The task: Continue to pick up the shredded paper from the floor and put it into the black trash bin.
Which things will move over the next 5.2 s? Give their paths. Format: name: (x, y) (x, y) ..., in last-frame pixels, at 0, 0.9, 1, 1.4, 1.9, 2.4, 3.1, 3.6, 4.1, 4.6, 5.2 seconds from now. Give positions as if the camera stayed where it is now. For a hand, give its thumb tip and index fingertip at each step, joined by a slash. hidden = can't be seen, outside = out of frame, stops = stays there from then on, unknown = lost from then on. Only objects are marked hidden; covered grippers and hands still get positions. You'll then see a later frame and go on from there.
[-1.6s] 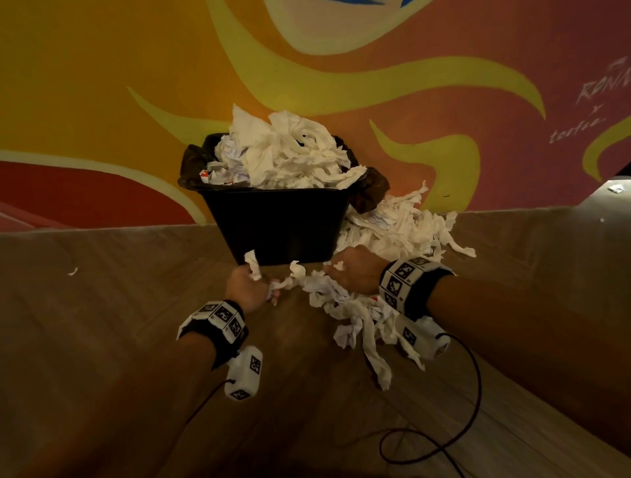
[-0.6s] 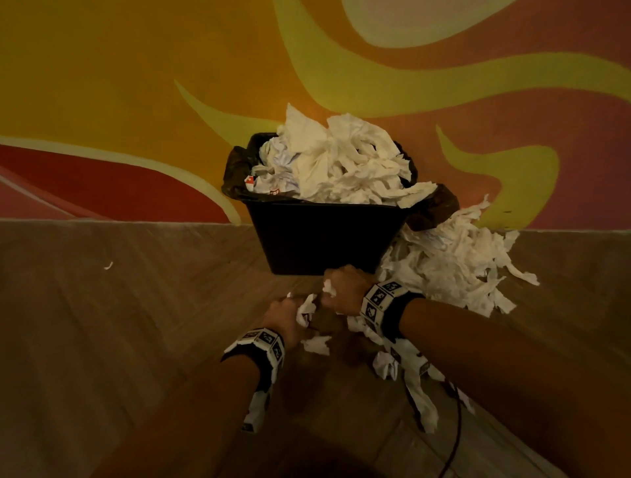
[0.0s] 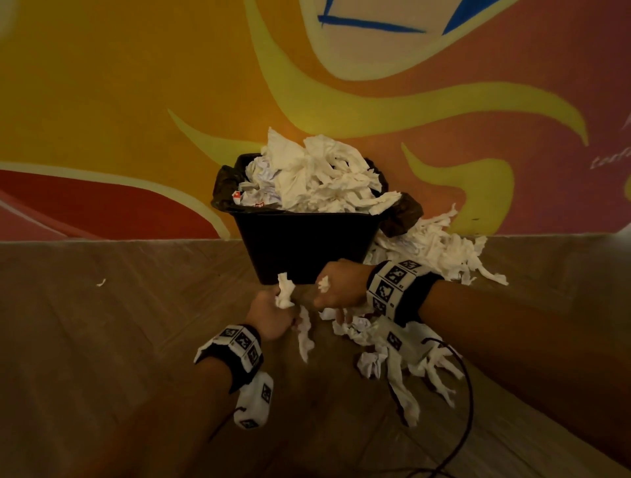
handful of white paper scraps: (286, 294) (300, 228) (295, 216) (252, 123) hidden hidden hidden hidden hidden hidden hidden
handful of shredded white paper: (324, 286) (328, 222) (331, 208) (320, 170) hidden hidden hidden hidden hidden hidden hidden
left hand: (293, 307)/(294, 312) (316, 209)/(325, 215) (309, 198)/(313, 211) (265, 119)/(246, 123) (276, 192)/(280, 165) (275, 179)/(274, 175) (279, 187)/(284, 189) (301, 193)/(283, 202) (298, 199)/(293, 204) (305, 170)/(295, 173) (351, 313)/(351, 303)
right hand: (314, 301)/(330, 303) (304, 236)/(304, 211) (301, 230)/(306, 199) (342, 136)/(341, 156) (334, 181)/(328, 166) (328, 175)/(329, 178) (339, 194)/(324, 189) (325, 190)/(337, 208) (325, 191)/(335, 199) (350, 192)/(339, 172) (414, 323)/(400, 325)

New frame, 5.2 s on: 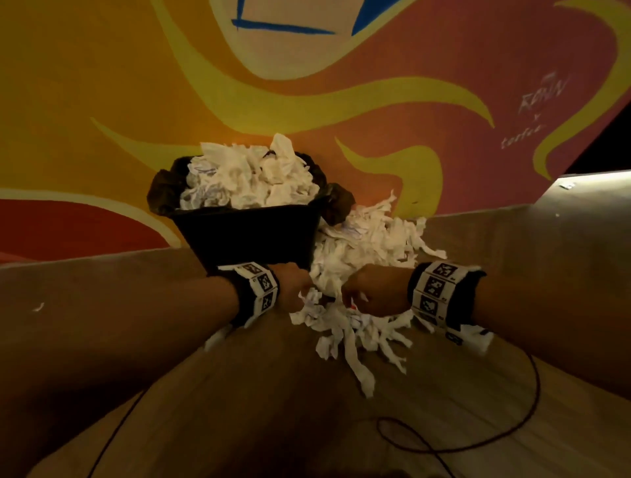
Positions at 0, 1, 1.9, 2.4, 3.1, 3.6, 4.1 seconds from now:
crumpled white paper wad: (313, 310) (285, 299) (294, 313) (294, 309) (305, 338) (290, 330) hidden
left hand: (302, 301)/(302, 292) (292, 304)/(299, 295) (298, 317)/(302, 325) (300, 314)/(305, 332) (320, 352)/(311, 332) (298, 333)/(297, 334) (318, 342)/(323, 335)
right hand: (357, 301)/(347, 305) (350, 352)/(353, 351) (370, 298)/(360, 309) (371, 312)/(358, 314) (361, 352)/(340, 332) (345, 316)/(356, 319) (345, 307)/(348, 304)

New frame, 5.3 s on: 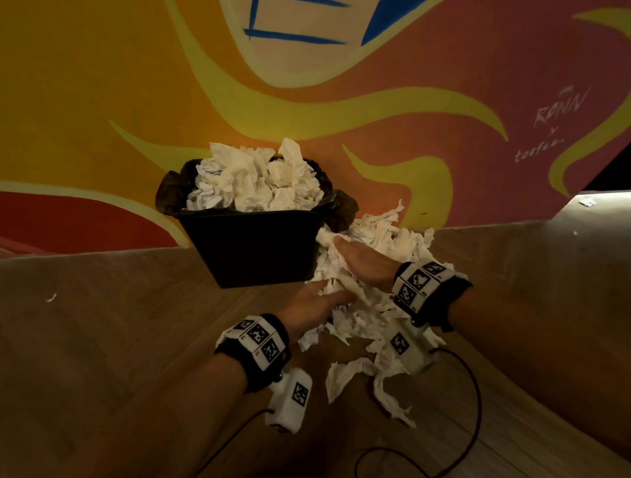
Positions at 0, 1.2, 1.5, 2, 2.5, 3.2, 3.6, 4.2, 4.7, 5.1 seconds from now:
crumpled white paper wad: (317, 320) (240, 169) hidden hidden hidden hidden hidden hidden hidden hidden
bunch of white paper strips: (343, 276) (258, 181) (253, 189) (254, 187) hidden hidden hidden hidden hidden hidden
left hand: (352, 296)/(357, 295) (247, 175)/(249, 157) (220, 193)/(242, 159) (213, 185)/(221, 188) (243, 200)/(226, 214) (239, 179)/(215, 193) (254, 188)/(257, 162) (265, 198)/(249, 212) (260, 200)/(250, 206) (278, 178)/(283, 155)
right hand: (333, 234)/(334, 236) (262, 180)/(259, 169) (272, 180)/(270, 176) (282, 187)/(277, 199) (271, 195)/(284, 213) (267, 197)/(264, 189) (300, 169)/(308, 155) (279, 197)/(293, 212) (279, 200)/(297, 211) (314, 186)/(308, 184)

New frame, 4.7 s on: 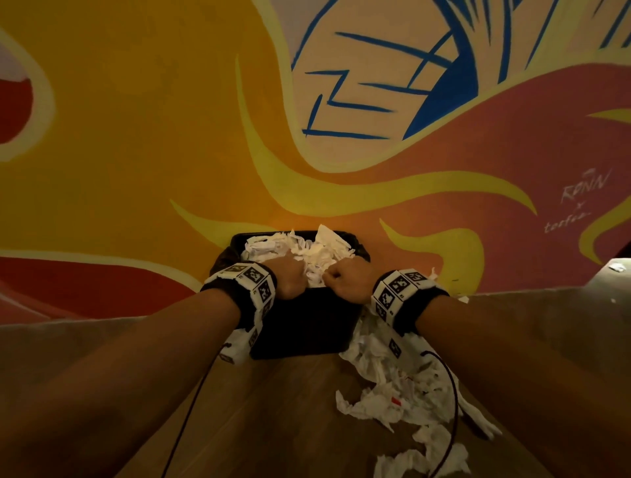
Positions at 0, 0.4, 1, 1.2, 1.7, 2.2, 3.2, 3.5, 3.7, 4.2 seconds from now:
long torn white paper strip: (424, 453) (424, 453) (424, 453) (430, 471) (437, 438) (539, 334) hidden hidden hidden hidden
small white paper scraps: hidden hidden hidden hidden (370, 435) (373, 404) (356, 393) (348, 389) stops
clump of torn white paper: hidden hidden hidden hidden hidden (415, 408) (395, 407) (399, 419) (403, 428) (409, 439)
left hand: (306, 275)/(294, 280) (330, 258)/(332, 234) (397, 421)/(394, 403) (414, 465)/(415, 440) (374, 425)/(366, 428) (364, 392)/(372, 390) (365, 394)/(366, 406) (343, 404)/(348, 389) (346, 396)/(344, 374) (351, 393)/(343, 409)
right hand: (325, 275)/(344, 287) (366, 267)/(358, 263) (441, 437)/(427, 421) outside/(416, 429) (464, 441)/(450, 422) (546, 347)/(526, 344) (392, 415)/(387, 381) (395, 407)/(392, 387) (396, 425)/(397, 401) (404, 451)/(406, 426)

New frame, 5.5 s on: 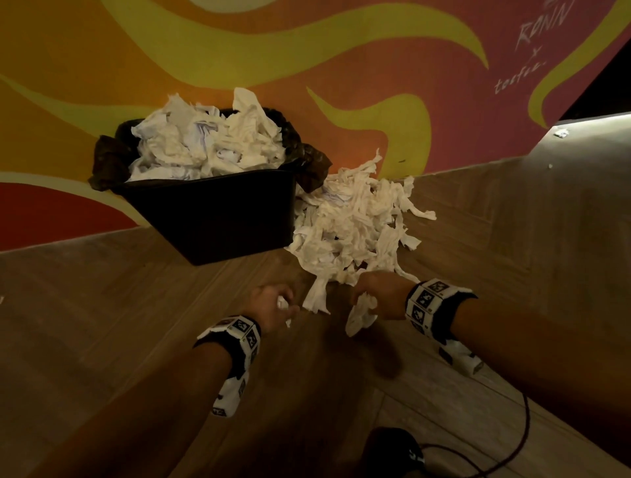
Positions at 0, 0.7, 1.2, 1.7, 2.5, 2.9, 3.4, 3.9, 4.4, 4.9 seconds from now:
small white paper scraps: (284, 305) (289, 287) (282, 189) (161, 101) hidden hidden hidden hidden hidden hidden
clump of torn white paper: (362, 311) (354, 280) (318, 157) (285, 89) (265, 93) hidden hidden hidden hidden hidden
left hand: (296, 307)/(292, 303) (289, 293)/(305, 285) (303, 197)/(293, 210) (158, 85)/(162, 106) (176, 133)/(164, 124) (138, 156)/(139, 141) (155, 132)/(134, 122) (182, 123)/(174, 143) (179, 141)/(182, 144) (196, 161)/(179, 173)
right hand: (373, 308)/(353, 301) (345, 267)/(341, 266) (301, 160)/(313, 153) (281, 81)/(272, 80) (247, 78)/(268, 88) (262, 131)/(266, 118) (246, 146)/(250, 130) (259, 128)/(248, 112) (236, 126)/(232, 125) (230, 161)/(247, 172)

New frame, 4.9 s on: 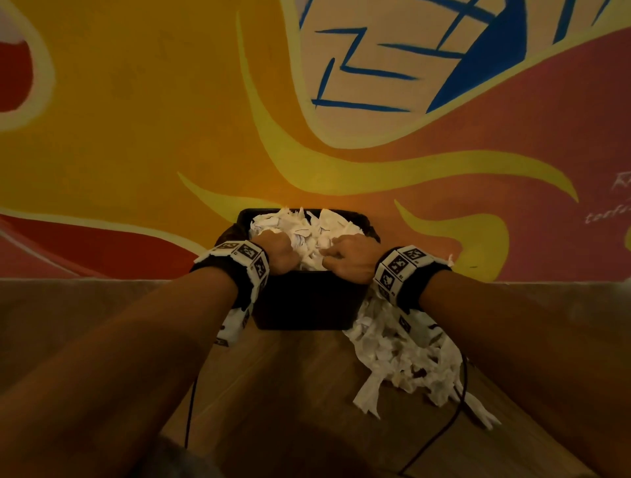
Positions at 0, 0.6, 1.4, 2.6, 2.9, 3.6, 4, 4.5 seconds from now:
crumpled white paper ball: hidden hidden hidden (384, 373) (372, 380) (359, 373) (347, 375) (333, 377)
torn white paper strip: hidden hidden (482, 397) (460, 376) (456, 387) (467, 385) (442, 404) (452, 404)
left hand: (292, 253)/(278, 262) (314, 224)/(302, 227) (401, 367)/(401, 336) (379, 354)/(369, 366) (361, 385)/(368, 383) (373, 390)/(360, 382) (360, 397)/(355, 381) (342, 390)/(340, 389)
right hand: (320, 258)/(329, 265) (343, 242)/(336, 240) (466, 348)/(456, 342) (469, 350)/(464, 350) (477, 334)/(463, 333) (496, 376)/(480, 367) (446, 416)/(436, 381) (432, 384)/(442, 392)

